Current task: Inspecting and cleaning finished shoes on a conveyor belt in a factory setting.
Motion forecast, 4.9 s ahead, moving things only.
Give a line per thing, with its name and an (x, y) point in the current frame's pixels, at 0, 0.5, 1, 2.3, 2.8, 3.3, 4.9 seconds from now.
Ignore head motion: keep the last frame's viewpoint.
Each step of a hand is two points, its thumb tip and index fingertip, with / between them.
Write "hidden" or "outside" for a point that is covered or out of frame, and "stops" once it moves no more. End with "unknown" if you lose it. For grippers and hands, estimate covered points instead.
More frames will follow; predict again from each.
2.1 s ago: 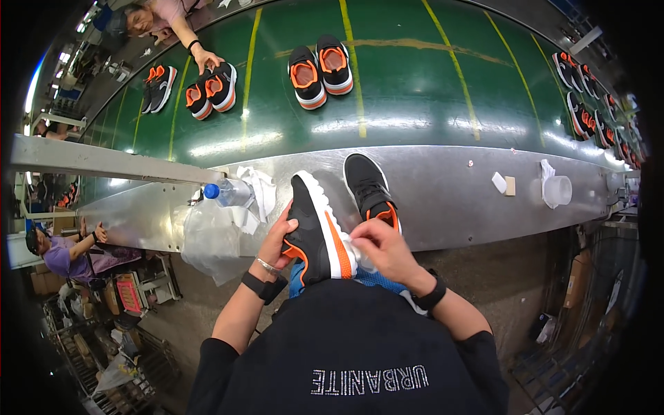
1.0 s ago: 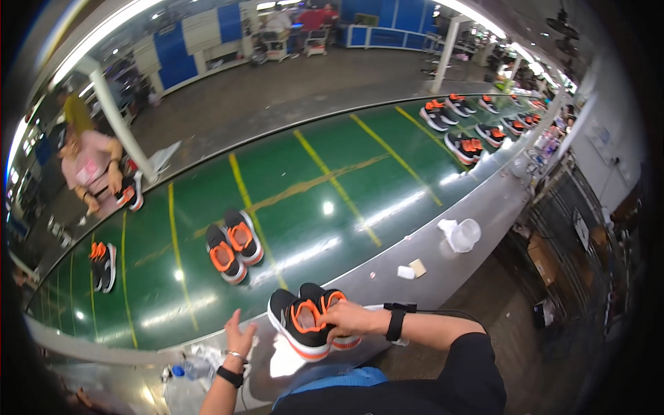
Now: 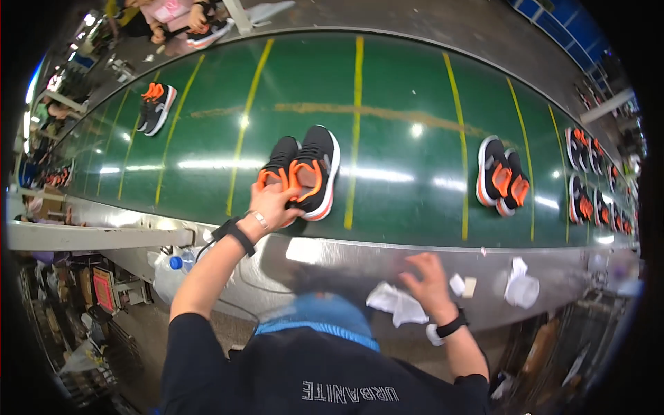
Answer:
black and orange sneaker: (277, 171) (269, 272) (276, 274) (279, 276) (272, 283) (269, 282) (273, 269)
black and orange sneaker: (315, 172) (304, 278) (319, 282) (333, 289) (334, 302) (334, 299) (324, 278)
white cleaning cloth: (395, 303) (404, 284) (405, 300) stops
left hand: (301, 216)/(299, 196) (287, 322)/(289, 305) (262, 294)/(269, 281) (264, 284)/(271, 277) (257, 295)/(263, 273) (256, 300)/(250, 276) (262, 278)/(254, 263)
right hand: (409, 276)/(416, 259) (406, 296)/(405, 288) (326, 302)/(328, 285) (349, 296)/(338, 287) (348, 313)/(348, 290) (347, 323)/(354, 300) (357, 285)/(365, 275)

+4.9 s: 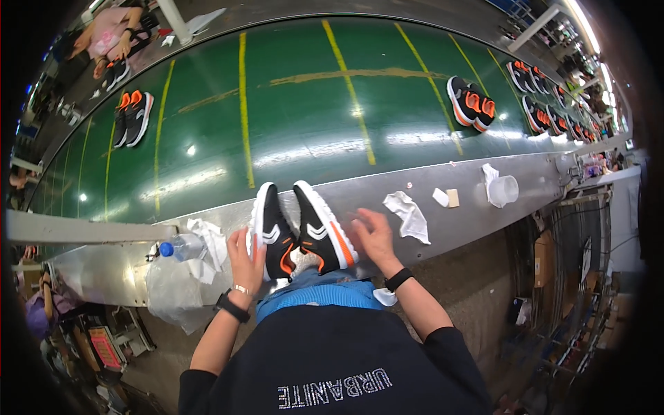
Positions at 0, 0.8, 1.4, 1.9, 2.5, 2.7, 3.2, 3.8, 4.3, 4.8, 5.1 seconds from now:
black and orange sneaker: (272, 231) (272, 231) (272, 231) (272, 231) (272, 231) (272, 231) (272, 231) (272, 231) (272, 231) (271, 223) (259, 236)
black and orange sneaker: (324, 228) (326, 219) (326, 219) (326, 220) (324, 223) (321, 224) (318, 225) (333, 212) (322, 205) (316, 215) (316, 215)
white cleaning cloth: (408, 216) (336, 231) (338, 237) (333, 205) (318, 183) (342, 212) (349, 244) (358, 280) (359, 254) (358, 263) (333, 255)
left hand: (262, 246)/(250, 232) (339, 257)/(329, 261) (341, 255)/(330, 263) (342, 256)/(330, 266) (338, 257)/(330, 265) (336, 260)/(330, 262) (332, 258)/(326, 260) (330, 222)/(326, 239) (336, 218)/(332, 225) (294, 254)/(265, 221) (253, 245)/(254, 228)
right hand: (358, 223)/(362, 212) (344, 232)/(343, 231) (346, 236)/(347, 237) (343, 204)/(344, 206) (327, 180)/(328, 181) (338, 215)/(339, 216) (348, 265)/(348, 264) (358, 292)/(359, 291) (373, 254)/(372, 252) (379, 257)/(376, 246) (340, 252)/(339, 235)

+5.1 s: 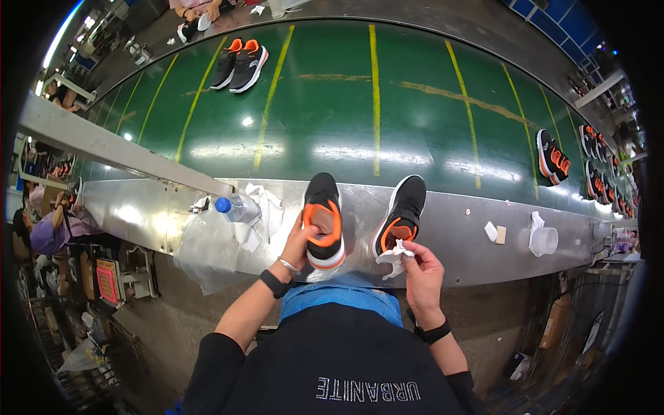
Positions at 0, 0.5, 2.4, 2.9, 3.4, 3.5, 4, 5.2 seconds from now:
black and orange sneaker: (323, 220) (313, 224) (342, 208) (342, 208) (342, 208) (342, 208) (342, 208) (371, 180)
white cleaning cloth: (395, 257) (354, 174) (434, 254) stops
left hand: (314, 227)/(317, 212) (288, 227)/(318, 220) unknown
right hand: (403, 257)/(405, 240) (356, 183)/(359, 176) (568, 382)/outside (577, 354)/(508, 396) (581, 347)/(517, 403) (563, 322)/(501, 375) (367, 262)/(364, 237) (410, 157)/(386, 185)

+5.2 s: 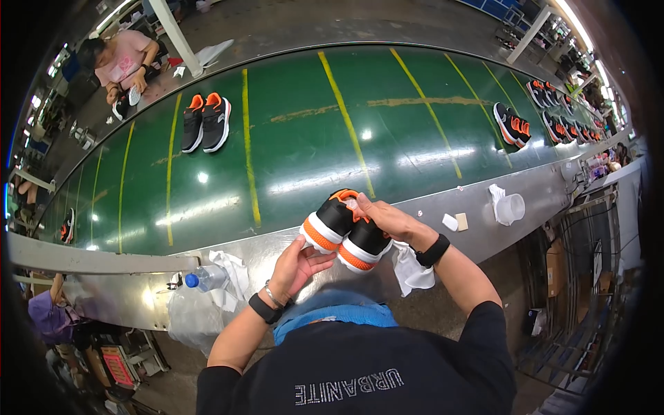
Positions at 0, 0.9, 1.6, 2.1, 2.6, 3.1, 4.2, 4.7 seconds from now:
black and orange sneaker: (330, 221) (398, 132) (413, 139) (406, 126) stops
black and orange sneaker: (365, 239) (424, 128) (433, 131) (425, 121) stops
white cleaning cloth: (412, 271) (412, 271) (412, 271) (412, 271) (405, 253) (416, 240) (405, 225) (405, 225)
left hand: (301, 236)/(320, 234) (281, 165)/(275, 159) (215, 105)/(199, 101) (329, 195)/(329, 174) (327, 320)/(326, 307) (322, 329)/(318, 317) (253, 322)/(246, 321) (335, 300)/(341, 295)
right hand: (359, 192)/(346, 219) (419, 159)/(415, 146) (429, 177)/(432, 159) (414, 193)/(415, 179) (413, 252)/(410, 247) (415, 233)/(414, 227) (300, 311)/(299, 303) (404, 336)/(407, 330)

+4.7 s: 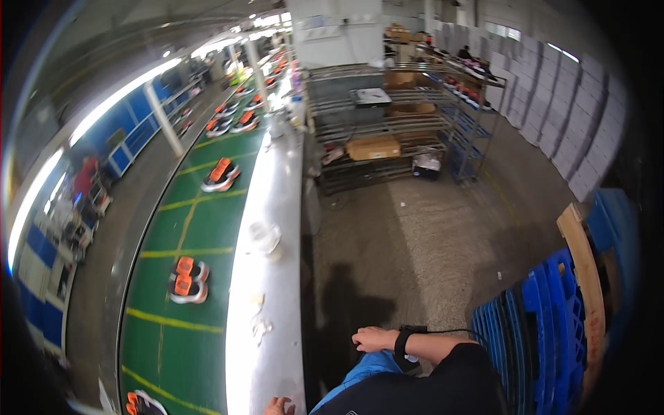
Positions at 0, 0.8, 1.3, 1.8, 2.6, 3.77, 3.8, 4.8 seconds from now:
left hand: (295, 407)/(291, 401) (345, 279)/(343, 281) (420, 190)/(417, 192) (427, 180)/(423, 183) (470, 152)/(467, 149) (506, 151)/(503, 153) (509, 155)/(506, 157) (529, 167)/(530, 172)
right hand: (358, 351)/(355, 346) (408, 265)/(406, 262) (462, 213)/(463, 213) (502, 153)/(501, 153) (543, 172)/(544, 177) (504, 121)/(504, 122) (500, 116)/(501, 118) (493, 124)/(492, 125)

